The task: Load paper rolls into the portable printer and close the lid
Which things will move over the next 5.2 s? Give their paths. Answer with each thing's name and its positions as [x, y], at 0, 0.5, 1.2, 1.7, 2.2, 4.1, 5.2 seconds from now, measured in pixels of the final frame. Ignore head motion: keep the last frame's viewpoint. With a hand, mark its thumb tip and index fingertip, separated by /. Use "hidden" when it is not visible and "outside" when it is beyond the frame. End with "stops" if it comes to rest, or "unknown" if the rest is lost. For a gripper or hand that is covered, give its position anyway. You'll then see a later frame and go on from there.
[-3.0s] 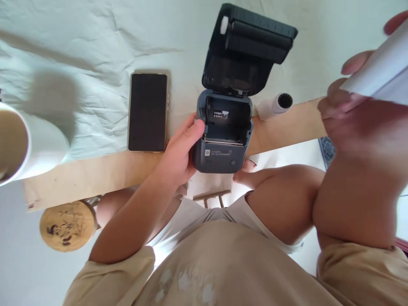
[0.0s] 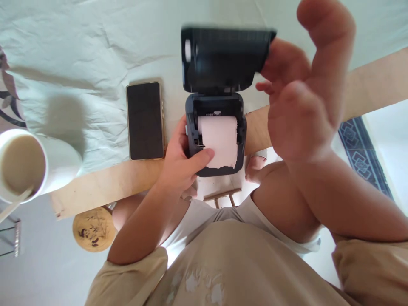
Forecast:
dark portable printer with hinged lid: [215, 119] [215, 131] [215, 130] [223, 118] [213, 115] [214, 116] [218, 119]
thin paper roll with wide black core: [217, 132] [217, 164] [216, 160] [225, 133] [307, 79] hidden [252, 99]
white paper roll with narrow core: [313, 77] [313, 77] [313, 77] [313, 77] hidden [224, 111] [219, 134]
left hand: [216, 147]/[201, 116] [209, 135]/[207, 124] [178, 114]/[200, 124] [205, 127]/[213, 119] [185, 114]/[205, 116] [200, 123]/[205, 118] [219, 148]/[204, 119]
right hand: [289, 86]/[293, 15] [214, 151]/[215, 98] [227, 152]/[234, 103] [234, 130]/[230, 131] [292, 86]/[293, 59] [212, 121]/[200, 87] unknown

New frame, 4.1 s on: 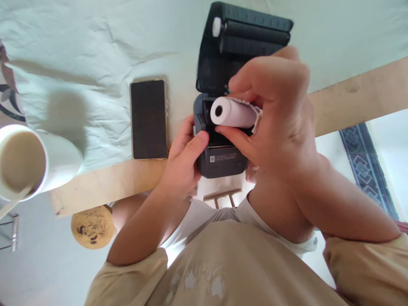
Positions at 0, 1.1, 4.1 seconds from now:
white paper roll with narrow core: [235, 113] [227, 136] [378, 48]
left hand: [208, 124]/[212, 119] [226, 150]/[211, 120] [197, 119]/[210, 119]

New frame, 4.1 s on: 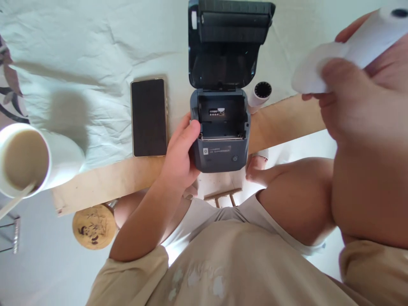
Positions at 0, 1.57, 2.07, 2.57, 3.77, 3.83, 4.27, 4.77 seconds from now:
dark portable printer with hinged lid: [220, 114] [216, 118] [225, 115] [225, 129] [229, 121] [224, 121] [211, 122] [219, 114]
thin paper roll with wide black core: [258, 96] [238, 109] [229, 131] [231, 159] [226, 156] [220, 157] [208, 155] [220, 118]
white paper roll with narrow core: [370, 41] [310, 79] stops
left hand: [195, 114]/[209, 115] [203, 119]/[209, 113] [221, 150]/[209, 109] [221, 149]/[211, 114] unknown
right hand: [319, 70]/[319, 44] [239, 123]/[230, 104] [256, 142]/[255, 137] [242, 121]/[236, 85] [231, 142]/[239, 83] [229, 142]/[235, 83] [217, 150]/[211, 94] [269, 98]/[272, 83]

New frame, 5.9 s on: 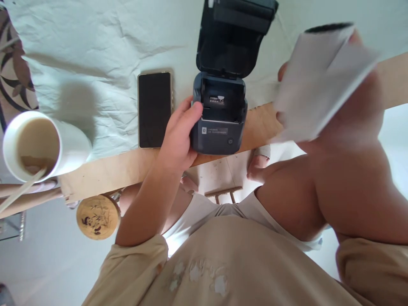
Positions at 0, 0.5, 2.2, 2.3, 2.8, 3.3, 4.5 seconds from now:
dark portable printer with hinged lid: [220, 100] [217, 99] [221, 100] [221, 103] [219, 101] [225, 104] [220, 116]
thin paper roll with wide black core: [316, 81] [308, 68] [256, 94] stops
white paper roll with narrow core: hidden hidden [299, 61] [238, 93] [223, 116] [226, 122] [219, 147]
left hand: [199, 97]/[210, 102] [189, 98]/[206, 106] [201, 100]/[208, 101] [202, 102]/[208, 99] [199, 103]/[208, 107] [220, 132]/[213, 107] [180, 96]/[208, 109]
right hand: [321, 78]/[303, 58] [289, 84]/[299, 65] [262, 85]/[267, 67] [234, 107]/[234, 72] [227, 131]/[221, 114] [283, 89]/outside [232, 132]/[233, 97]

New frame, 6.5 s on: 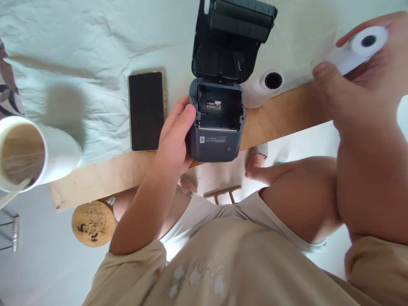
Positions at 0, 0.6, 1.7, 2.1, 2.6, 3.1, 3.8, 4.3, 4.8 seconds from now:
dark portable printer with hinged lid: [217, 105] [218, 103] [218, 104] [216, 105] [212, 109] [215, 105] [219, 106] [218, 120] [216, 120]
thin paper roll with wide black core: [265, 87] [251, 86] [272, 85] [258, 92] [229, 100] [217, 112] [219, 122] [217, 152] [215, 149]
white paper roll with narrow core: [354, 51] [330, 66] stops
left hand: [191, 98]/[203, 102] [192, 98]/[205, 98] [191, 99]/[203, 99] [190, 100]/[203, 100] [189, 101]/[200, 100] [191, 103]/[203, 99] [218, 136]/[203, 99] [216, 125]/[203, 99] [181, 100]/[201, 104]
right hand: [303, 76]/[328, 51] [254, 106]/[247, 69] [280, 76]/[275, 68] [249, 114]/[232, 60] [235, 108]/[219, 93] [244, 110]/[215, 95] unknown

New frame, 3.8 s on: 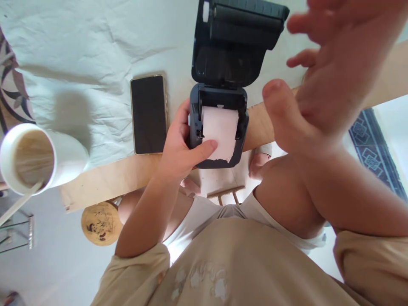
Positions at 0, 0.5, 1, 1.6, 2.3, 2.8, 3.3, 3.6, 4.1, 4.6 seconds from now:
dark portable printer with hinged lid: [219, 109] [218, 123] [217, 123] [219, 114] [224, 118] [212, 108] [214, 108] [213, 109] [219, 107] [216, 108]
thin paper roll with wide black core: [220, 124] [218, 155] [216, 152] [221, 122] [229, 139] [298, 63] [261, 80] [260, 80] [260, 80] hidden
white paper roll with narrow core: [334, 65] [334, 65] [334, 65] [334, 65] [334, 65] [334, 65] [334, 65] [334, 65] [370, 28] hidden
left hand: [219, 138]/[204, 101] [216, 129]/[203, 102] [181, 104]/[201, 107] [203, 109]/[208, 100] [205, 122]/[216, 105] [193, 107]/[203, 104] [194, 104]/[206, 105] [195, 108]/[205, 106] [201, 104]/[208, 103] [201, 107]/[208, 103]

